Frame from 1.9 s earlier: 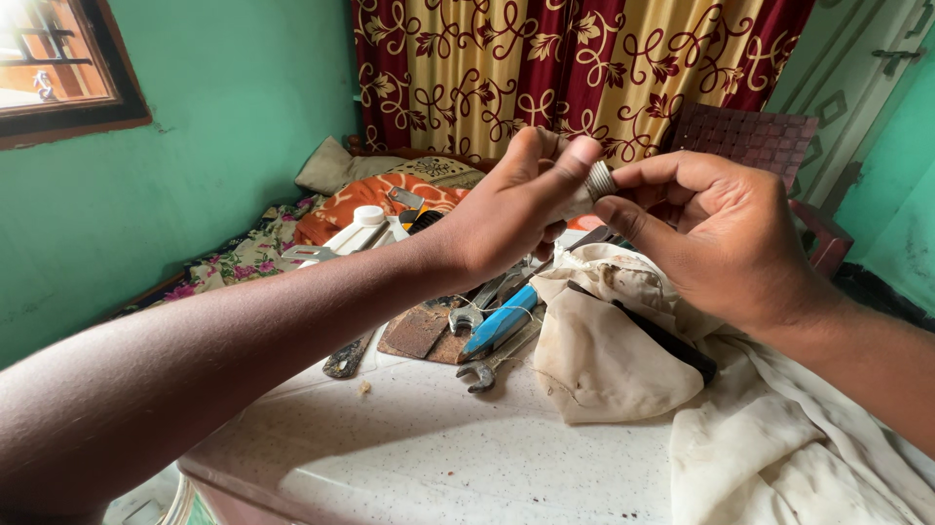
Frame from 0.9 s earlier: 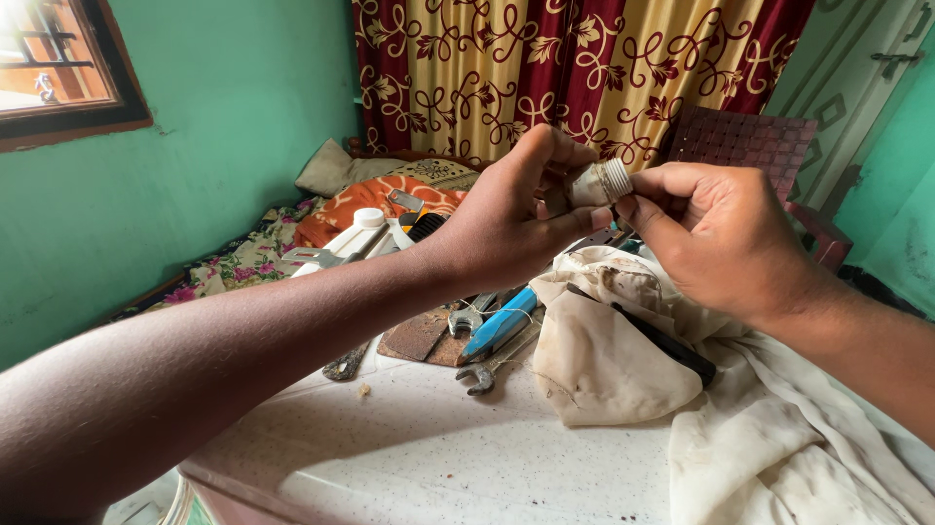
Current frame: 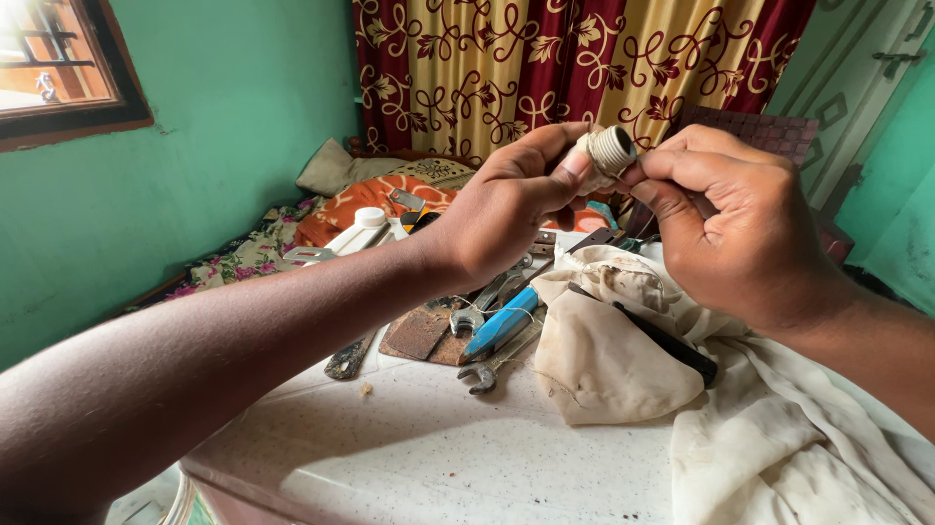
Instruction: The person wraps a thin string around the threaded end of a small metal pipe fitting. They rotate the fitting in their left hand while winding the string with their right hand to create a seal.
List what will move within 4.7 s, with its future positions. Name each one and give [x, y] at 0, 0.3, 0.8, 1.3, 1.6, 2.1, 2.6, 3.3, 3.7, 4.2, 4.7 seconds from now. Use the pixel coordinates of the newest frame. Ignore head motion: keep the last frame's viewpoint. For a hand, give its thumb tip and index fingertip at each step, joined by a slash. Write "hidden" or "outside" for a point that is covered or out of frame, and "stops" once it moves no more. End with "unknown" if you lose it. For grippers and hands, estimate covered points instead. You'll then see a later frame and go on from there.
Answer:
threaded pipe fitting: [602, 156] [582, 159] [581, 163] [579, 175] [608, 168] [591, 185] [568, 191] [553, 218] [560, 211] [555, 214] [550, 218]
thin white string: [625, 178] [607, 174] [626, 182] [613, 171] [621, 179] hidden hidden [564, 212] [576, 211] [574, 212] [566, 215]
left hand: [583, 157]/[606, 134] [561, 144]/[599, 155] [559, 133]/[599, 160] [564, 153]/[601, 172] [594, 157]/[606, 177] [594, 149]/[584, 203] [569, 182]/[565, 183] [573, 169]/[568, 195] [567, 160]/[573, 187] [564, 186]/[584, 183] [552, 161]/[569, 204]
right hand: [642, 185]/[633, 177] [639, 190]/[630, 186] [660, 174]/[644, 170] [639, 180]/[624, 173] [629, 195]/[616, 141] [606, 189]/[593, 182] [579, 196]/[576, 203] [580, 218]/[558, 214] [596, 218]/[575, 221] [599, 221]/[576, 218] [607, 225]/[582, 216]

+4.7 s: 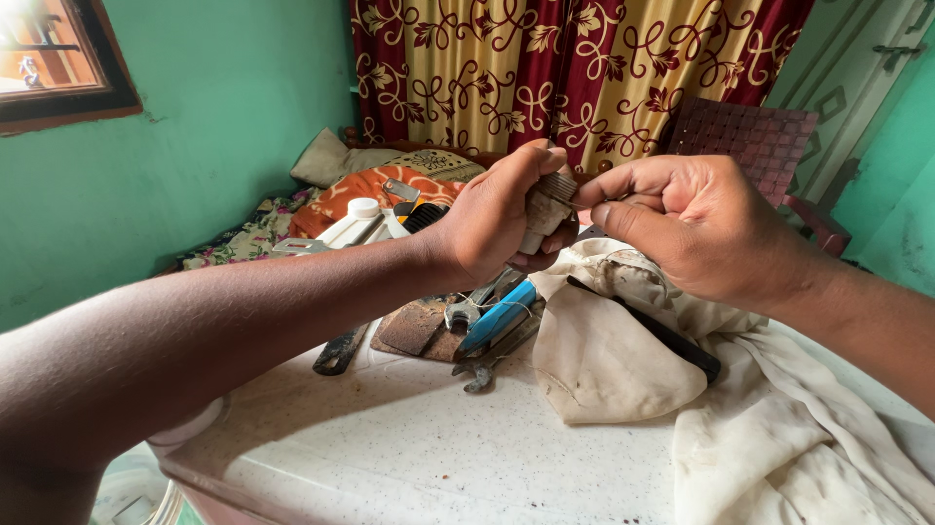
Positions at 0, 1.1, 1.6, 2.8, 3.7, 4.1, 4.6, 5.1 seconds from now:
threaded pipe fitting: [548, 207] [571, 157] [567, 98] [575, 193] [511, 386] [493, 393] [493, 402] [494, 402]
thin white string: [564, 204] [579, 161] hidden hidden [541, 375] [518, 391] [513, 386] [511, 383]
left hand: [550, 147]/[567, 193] [569, 124]/[562, 173] [550, 61]/[564, 110] [600, 106]/[566, 194] [513, 433]/[513, 376] [468, 429]/[491, 383] [456, 436]/[475, 424] [463, 438]/[485, 416]
right hand: [606, 215]/[580, 206] [581, 172]/[585, 173] [557, 122]/[556, 150] [580, 193]/[576, 217] [574, 413]/[560, 380] [556, 432]/[537, 392] [539, 424]/[526, 383] [538, 419]/[528, 382]

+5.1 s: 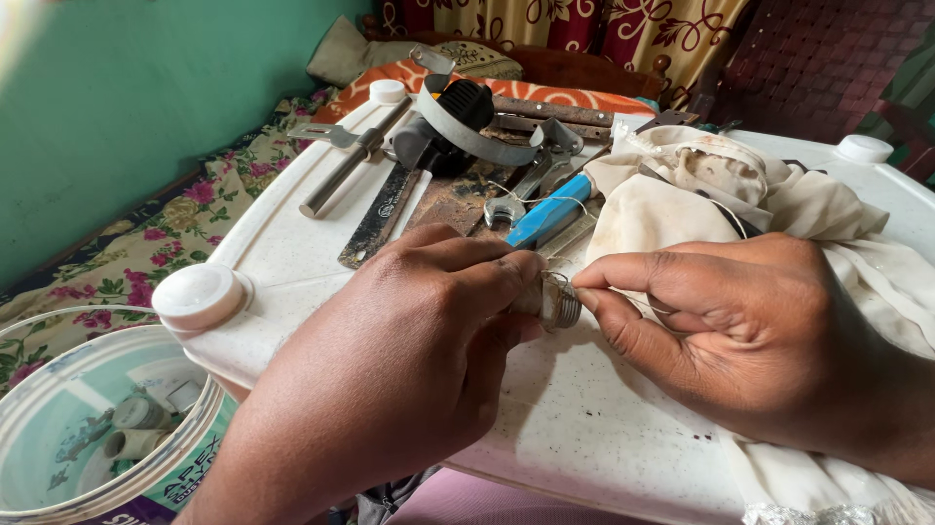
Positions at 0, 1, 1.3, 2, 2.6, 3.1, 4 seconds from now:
threaded pipe fitting: [549, 300] [552, 300] [551, 299] [535, 272] [452, 196] [500, 236] [519, 278]
thin white string: [564, 283] [570, 283] [570, 288] [575, 280] [606, 373] [633, 253] [542, 256]
left hand: [509, 339]/[538, 315] [504, 337]/[544, 314] [508, 330]/[534, 309] [497, 300]/[526, 244] [450, 228]/[456, 187] [479, 268]/[485, 197] [527, 314]/[526, 256]
right hand: [594, 324]/[585, 282] [603, 318]/[592, 269] [608, 320]/[601, 276] [622, 312]/[616, 278] [657, 324]/[647, 278] [612, 282]/[610, 263] [590, 342]/[585, 268]

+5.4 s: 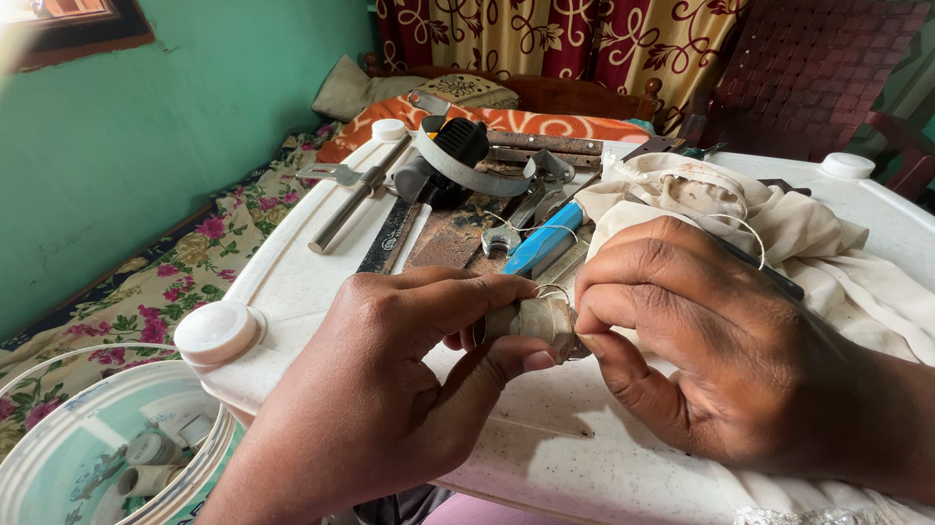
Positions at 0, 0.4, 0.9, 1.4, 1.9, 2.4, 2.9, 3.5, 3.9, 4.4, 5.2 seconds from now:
threaded pipe fitting: [532, 324] [519, 286] [521, 303] [540, 326] [534, 338] [540, 349] [512, 298] [511, 310] [520, 326] [514, 323] [523, 325]
thin white string: [558, 293] [528, 252] [539, 278] [573, 303] [578, 303] [586, 303] [584, 319] [572, 355] [560, 354] [554, 304] [556, 297]
left hand: [530, 353]/[530, 304] [509, 308]/[500, 261] [519, 338]/[525, 265] [527, 364]/[548, 294] [507, 374]/[544, 324] [519, 378]/[535, 341] [475, 297]/[485, 285] [474, 257]/[460, 295] [482, 264]/[464, 300] [549, 367]/[523, 310] [535, 356]/[510, 328]
right hand: [588, 350]/[586, 310] [619, 353]/[626, 324] [629, 304]/[582, 250] [604, 319]/[598, 294] [614, 294]/[614, 276] [615, 284]/[625, 273] [609, 326]/[613, 318] [591, 430]/[605, 307] [573, 398]/[592, 335] [605, 361]/[575, 307] [638, 335]/[589, 292]

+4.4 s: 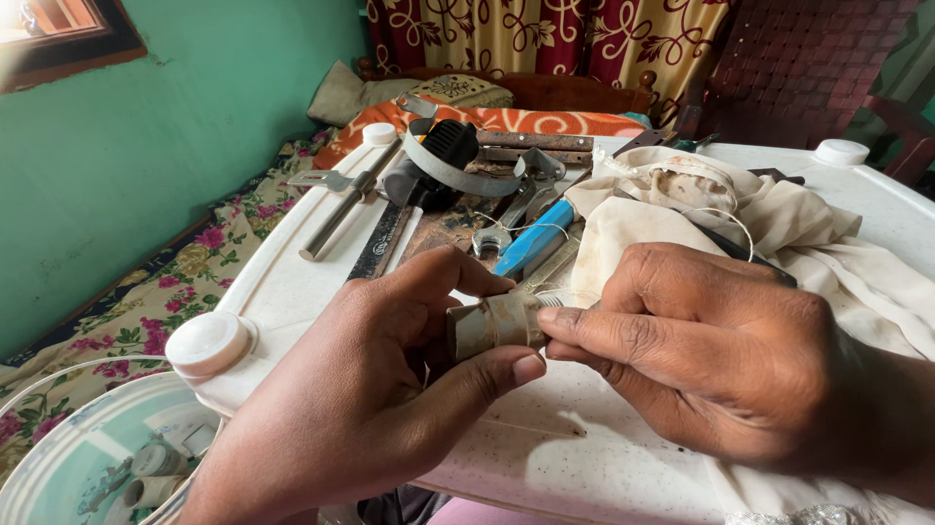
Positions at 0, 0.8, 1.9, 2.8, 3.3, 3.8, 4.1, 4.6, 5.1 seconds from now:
threaded pipe fitting: [500, 325] [509, 326] [518, 330] [512, 338] [509, 345] stops
thin white string: [538, 305] [541, 297] [554, 292] [538, 294] [544, 308] [547, 308] [541, 302] [544, 312] [547, 313]
left hand: [534, 368]/[509, 311] [521, 358]/[498, 330] [522, 372]/[527, 317] [507, 395]/[526, 321] [507, 398]/[526, 333] [506, 404]/[530, 332] [496, 395]/[533, 329] [505, 399]/[521, 340] [506, 394]/[523, 339]
right hand: [592, 359]/[556, 307] [625, 332]/[572, 291] [610, 304]/[593, 282] [587, 358]/[563, 292] [573, 354]/[575, 326] [568, 335]/[576, 310] [582, 362]/[560, 306] [587, 359]/[567, 316] [577, 352]/[574, 312]

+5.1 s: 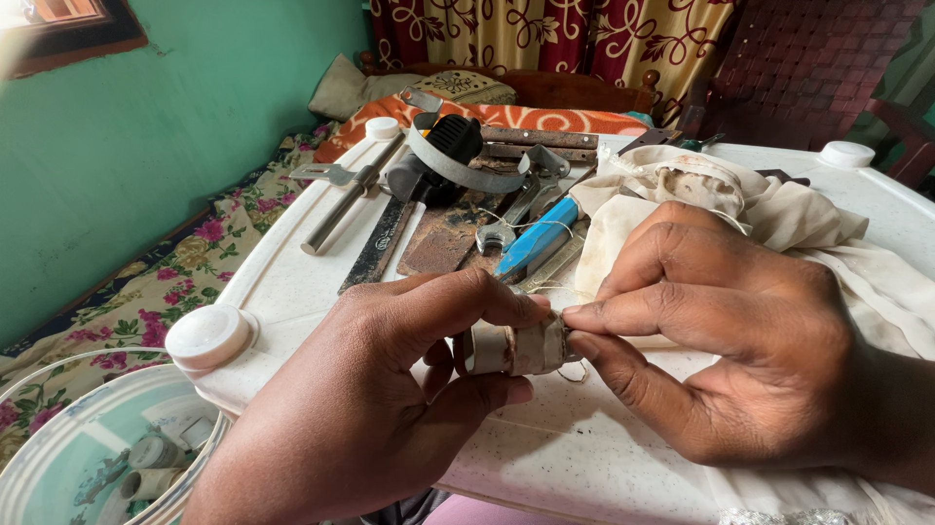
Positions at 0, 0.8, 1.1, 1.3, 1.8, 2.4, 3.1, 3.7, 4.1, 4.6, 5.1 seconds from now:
threaded pipe fitting: [520, 346] [515, 312] [519, 325] [521, 333] [518, 339] [524, 342] [521, 343] [516, 337] [525, 347] [520, 332] [518, 325]
thin white string: [557, 311] [546, 297] [556, 277] [549, 298] [553, 309] [561, 321] [563, 318] [555, 311] [565, 324] [558, 309] [549, 293]
left hand: [514, 390]/[533, 336] [508, 368]/[515, 290] [497, 361]/[531, 310] [484, 365]/[530, 327] [520, 368]/[537, 327] [511, 377]/[538, 334] [508, 378]/[539, 328] [503, 363]/[537, 322] [520, 378]/[543, 333] [520, 378]/[540, 310] [530, 365]/[523, 299]
right hand: [586, 350]/[585, 310] [592, 355]/[604, 331] [611, 296]/[603, 277] [604, 333]/[569, 289] [586, 347]/[574, 305] [575, 345]/[588, 314] [575, 355]/[584, 308] [579, 353]/[581, 309] [580, 342]/[587, 316] [583, 337]/[581, 306] [578, 370]/[580, 308]

